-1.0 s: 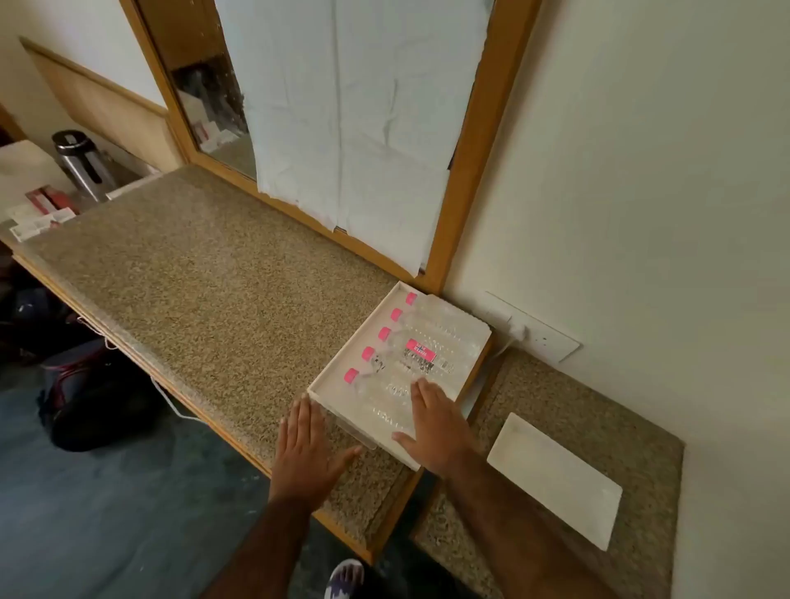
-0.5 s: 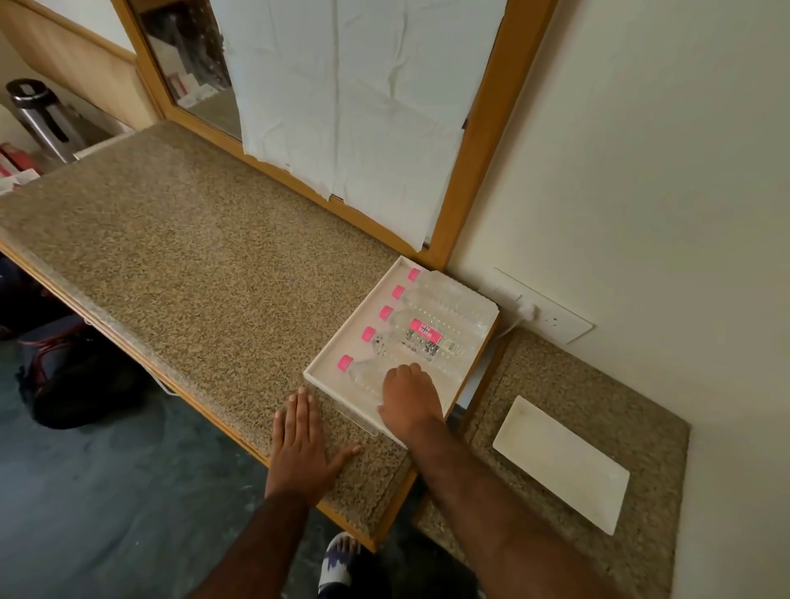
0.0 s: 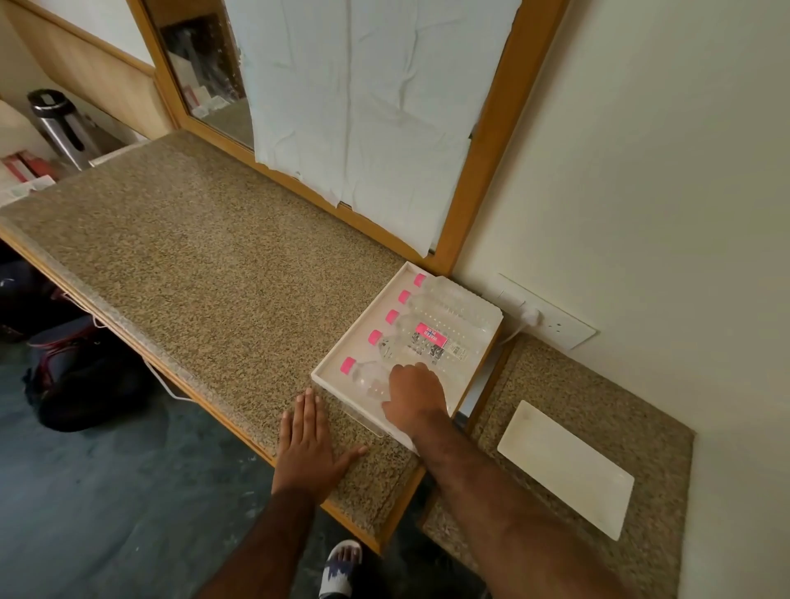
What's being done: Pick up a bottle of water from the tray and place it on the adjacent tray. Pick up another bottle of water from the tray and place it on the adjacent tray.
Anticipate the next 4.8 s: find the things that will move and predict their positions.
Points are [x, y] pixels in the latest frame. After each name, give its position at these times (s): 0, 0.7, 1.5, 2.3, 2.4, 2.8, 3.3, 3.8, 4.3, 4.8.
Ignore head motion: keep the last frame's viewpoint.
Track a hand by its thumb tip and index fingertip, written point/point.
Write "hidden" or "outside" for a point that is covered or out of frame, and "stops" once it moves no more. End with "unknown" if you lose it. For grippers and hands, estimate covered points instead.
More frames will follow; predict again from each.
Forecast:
clear water bottle with pink cap: [381, 385] [512, 344] [640, 455] [616, 488] [614, 488] [623, 489] [634, 484] stops
left hand: [363, 445]/[315, 404] [457, 410]/[412, 340] [537, 533]/[497, 443] [525, 563]/[487, 486] [524, 563]/[487, 485] [535, 562]/[499, 474] [567, 482]/[529, 392] [466, 370]/[421, 301] [356, 412]/[301, 365] [362, 443]/[311, 397]
right hand: [384, 397]/[399, 379] [500, 361]/[521, 339] [625, 480]/[642, 448] [612, 516]/[627, 477] [611, 517]/[627, 477] [611, 516]/[638, 482] [679, 418]/[737, 387] [507, 339]/[551, 288] [400, 380]/[434, 332] [413, 382]/[423, 351]

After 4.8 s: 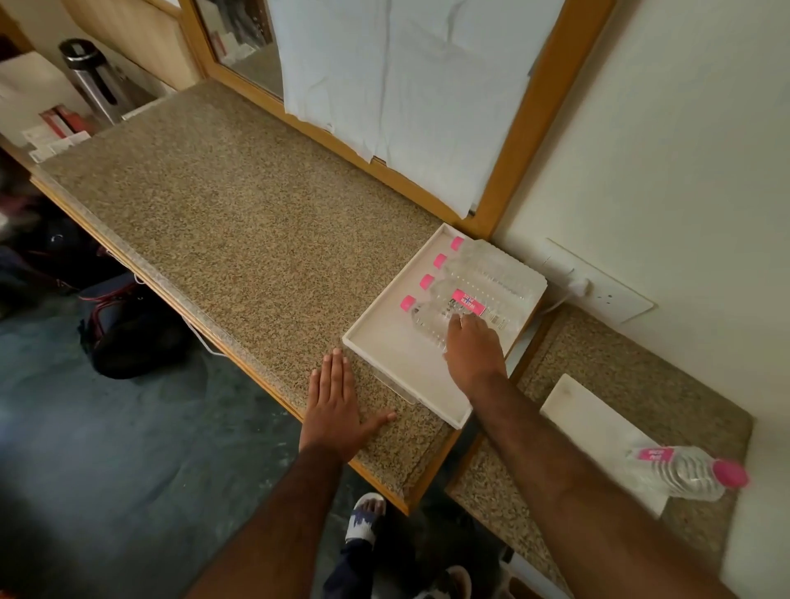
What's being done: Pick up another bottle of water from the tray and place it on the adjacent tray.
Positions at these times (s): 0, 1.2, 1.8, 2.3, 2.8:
clear water bottle with pink cap: [442, 325] [506, 295] [626, 369] [599, 405] [591, 410]
left hand: [393, 409]/[342, 360] [481, 384]/[432, 308] [578, 494]/[541, 389] [562, 532]/[528, 440] [553, 544]/[526, 451]
right hand: [448, 350]/[459, 318] [494, 327]/[519, 301] [612, 392]/[638, 366] [588, 428]/[614, 398] [582, 439]/[608, 404]

